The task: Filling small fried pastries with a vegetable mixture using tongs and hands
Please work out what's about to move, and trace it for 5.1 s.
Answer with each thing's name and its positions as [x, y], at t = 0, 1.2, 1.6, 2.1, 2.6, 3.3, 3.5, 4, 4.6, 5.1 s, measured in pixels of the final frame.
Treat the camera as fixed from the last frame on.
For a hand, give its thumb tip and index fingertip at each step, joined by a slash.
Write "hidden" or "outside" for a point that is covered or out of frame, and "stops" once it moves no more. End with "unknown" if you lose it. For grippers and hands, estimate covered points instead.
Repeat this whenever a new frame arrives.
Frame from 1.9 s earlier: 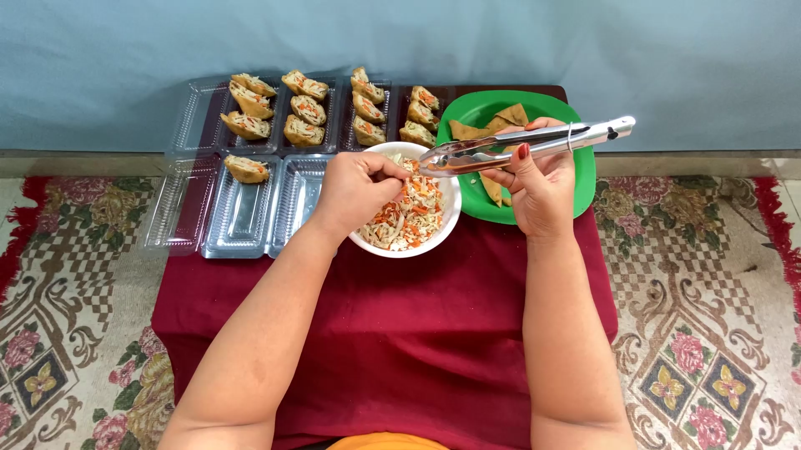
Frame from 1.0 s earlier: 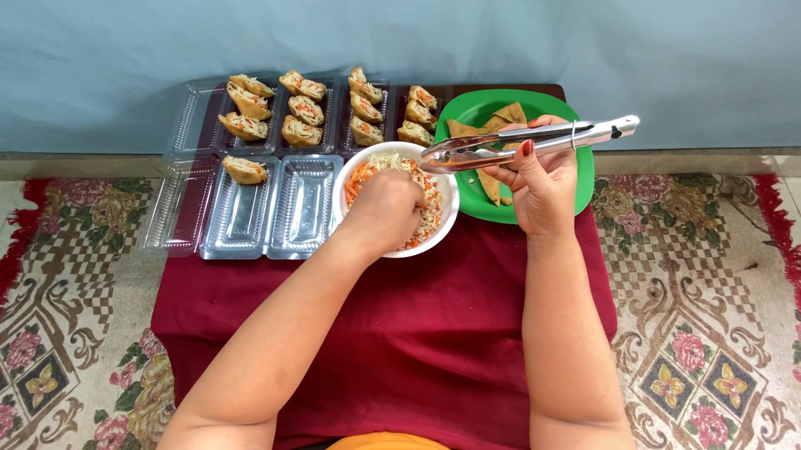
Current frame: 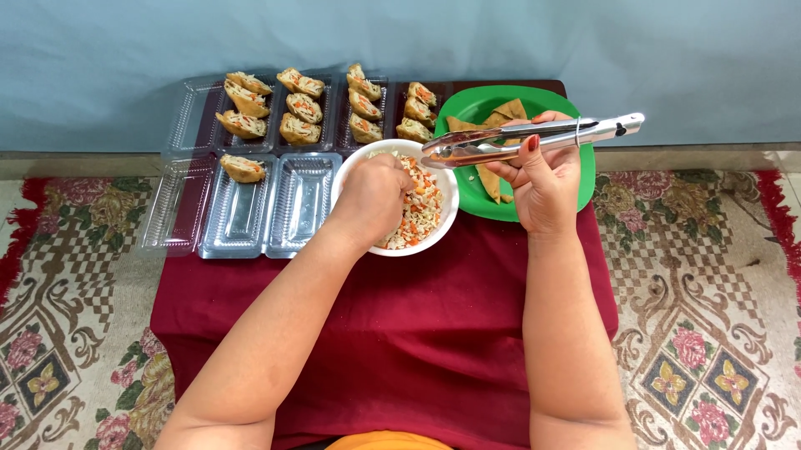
metal tongs: [531, 139] [532, 139] [533, 139] [536, 145] [506, 150] [470, 194] [462, 205] [430, 211] [477, 159] [505, 161]
left hand: [400, 186]/[415, 187] [426, 187]/[427, 188] [416, 184]/[418, 192] [385, 196]/[390, 192] [351, 217]/[350, 169] [354, 197]/[360, 203] [357, 199]/[361, 207] [350, 195]/[357, 205] stops
right hand: [541, 136]/[548, 124] [543, 134]/[550, 121] [543, 135]/[551, 121] [536, 143]/[544, 126] [478, 177]/[499, 135] [445, 223]/[448, 187] [427, 232]/[437, 207] [390, 239]/[403, 209] [435, 174]/[466, 153] [481, 167]/[503, 147]

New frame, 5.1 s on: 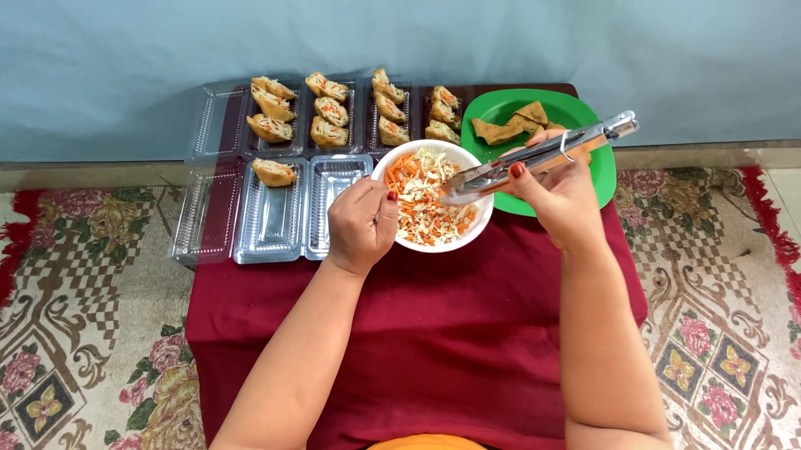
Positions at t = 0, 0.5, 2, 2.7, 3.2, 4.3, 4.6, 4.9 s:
metal tongs: [538, 157] [577, 159] [571, 148] [602, 148] [546, 128] stops
left hand: [394, 191]/[390, 206] [425, 202]/[422, 202] [425, 181]/[431, 176] [423, 174]/[430, 169] [425, 180]/[429, 174] [425, 180]/[427, 164] [431, 175]/[432, 173] [435, 175]/[433, 176]
right hand: [518, 163]/[535, 144] [579, 160]/[583, 142] [547, 175]/[565, 151] [617, 133]/[619, 143] [551, 140]/[589, 147] [448, 176]/[442, 171] [450, 169]/[445, 166] [451, 162]/[446, 162]

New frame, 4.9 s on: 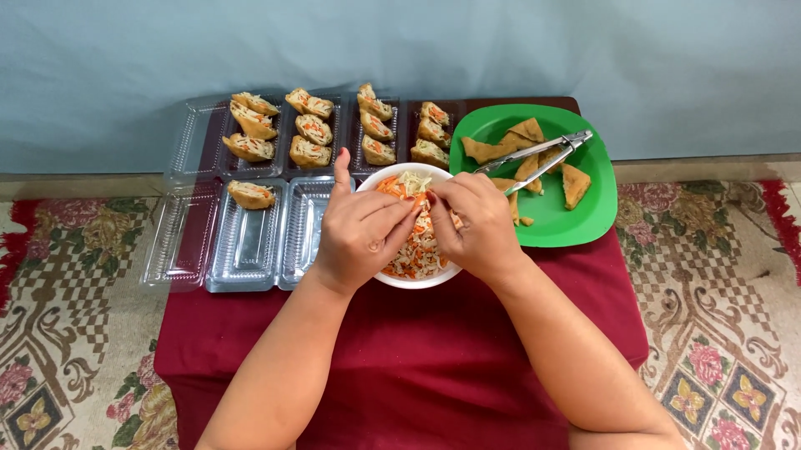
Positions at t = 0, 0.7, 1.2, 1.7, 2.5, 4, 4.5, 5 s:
pinch of carrot shreds: [422, 198] [424, 202] [425, 198] [423, 203] [416, 205] [423, 218] [417, 224] [415, 211]
left hand: [414, 207]/[413, 208] [417, 205]/[416, 201] [419, 201]/[419, 201] [412, 207]/[414, 207] [405, 203]/[409, 198] [417, 214]/[427, 214] [412, 226]/[416, 223] [406, 214]/[409, 212]
right hand: [432, 194]/[427, 193] [432, 206]/[426, 196] [429, 199]/[423, 203] [429, 206]/[424, 224] [441, 208]/[431, 208] [438, 216]/[425, 222] [427, 220]/[420, 227] [428, 211]/[423, 198]

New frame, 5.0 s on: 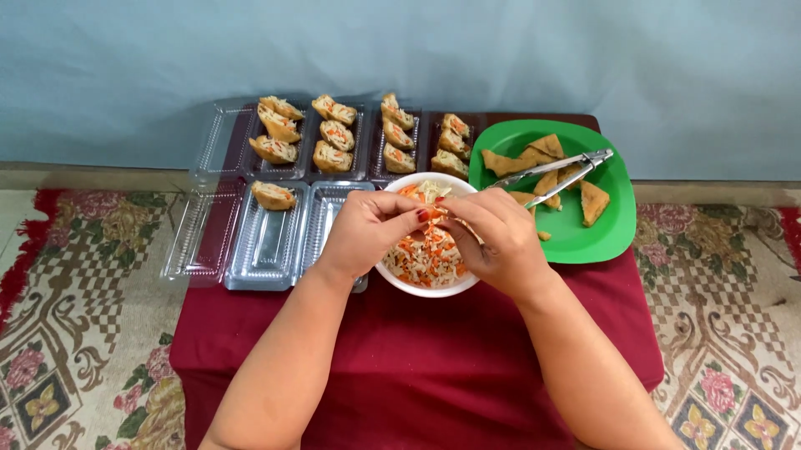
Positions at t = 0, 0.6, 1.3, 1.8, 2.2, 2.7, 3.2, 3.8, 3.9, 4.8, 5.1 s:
pinch of carrot shreds: [433, 214] [432, 215] [435, 225] [442, 208] [444, 209] [445, 210] [445, 215] [446, 226] [443, 230] [435, 224] [437, 220]
left hand: [423, 217]/[426, 214] [427, 216]/[426, 222] [428, 226]/[430, 229] [435, 215]/[437, 200] [437, 209]/[441, 209] [436, 206]/[442, 212] [439, 213]/[442, 217] [428, 228]/[433, 230] [423, 241]/[427, 242] [424, 231]/[436, 219] [428, 225]/[435, 216]
right hand: [447, 214]/[442, 201] [446, 213]/[434, 207] [450, 213]/[438, 221] [458, 201]/[448, 208] [450, 204]/[441, 211] [451, 205]/[440, 209] [450, 219]/[438, 229] [463, 217]/[456, 219] [459, 226]/[455, 221] [452, 230]/[443, 226] [451, 224]/[443, 219]

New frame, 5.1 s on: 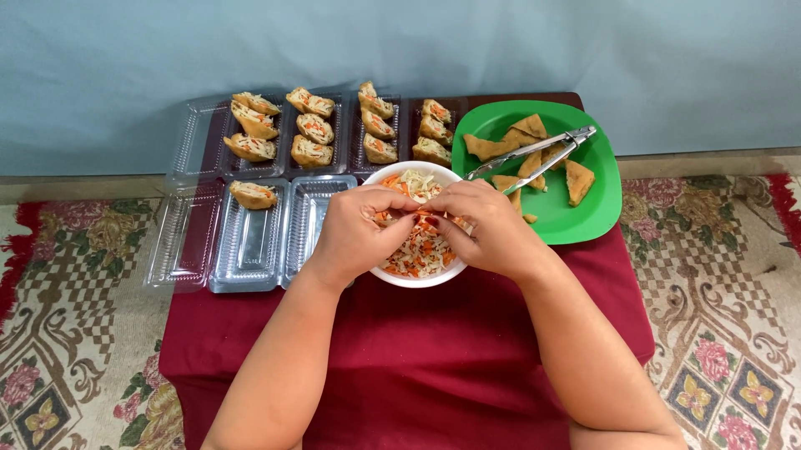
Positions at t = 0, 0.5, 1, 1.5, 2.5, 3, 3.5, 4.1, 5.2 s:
left hand: [410, 219]/[417, 210] [420, 208]/[424, 209] [413, 208]/[425, 200] [415, 213]/[427, 204] [415, 206]/[419, 207] [439, 227]/[441, 228] [424, 217]/[428, 213] [382, 239]/[381, 237] [406, 229]/[414, 233]
right hand: [434, 217]/[426, 212] [436, 204]/[424, 205] [439, 206]/[427, 204] [437, 213]/[431, 218] [451, 207]/[452, 214] [455, 197]/[452, 193] [450, 211]/[445, 206] [444, 210]/[436, 206] [468, 194]/[451, 186]

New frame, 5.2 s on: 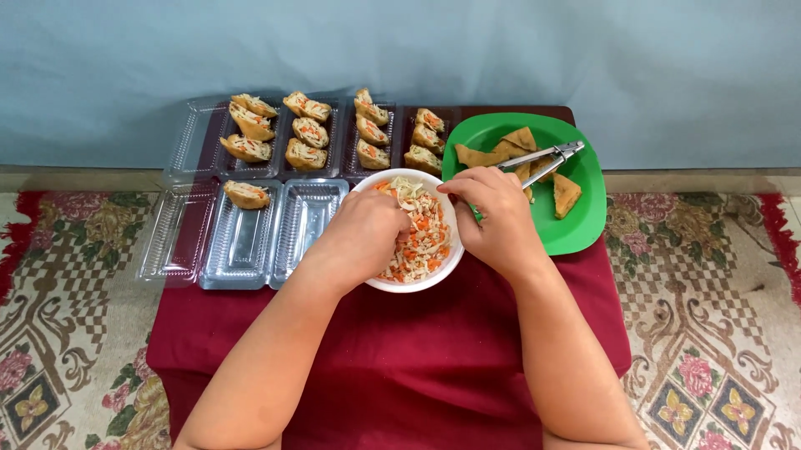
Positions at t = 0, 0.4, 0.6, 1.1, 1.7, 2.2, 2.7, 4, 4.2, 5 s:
metal tongs: [533, 162] [533, 162] [533, 162] [533, 162] [575, 177] [667, 180] [679, 183] [465, 225] [480, 218] [416, 204]
fried triangular pastry: [476, 156] [476, 156] [476, 156] [476, 156] [476, 156] [481, 161] [473, 172] [353, 179] [352, 178] [362, 197]
left hand: [396, 231]/[404, 235] [395, 222]/[404, 223] [396, 223]/[386, 231] [364, 262]/[374, 235] [370, 251]/[374, 231] [469, 166]/[468, 158] [455, 159]/[461, 170] [336, 179]/[339, 145] [340, 175]/[341, 144] [357, 208]/[348, 157]
right hand: [456, 198]/[439, 190] [450, 193]/[449, 200] [483, 171]/[466, 157] [525, 153]/[527, 150] [547, 165]/[555, 152] [622, 160]/[677, 162] [630, 161]/[674, 164] [446, 232]/[468, 196] [462, 229]/[485, 187] [424, 257]/[431, 211]

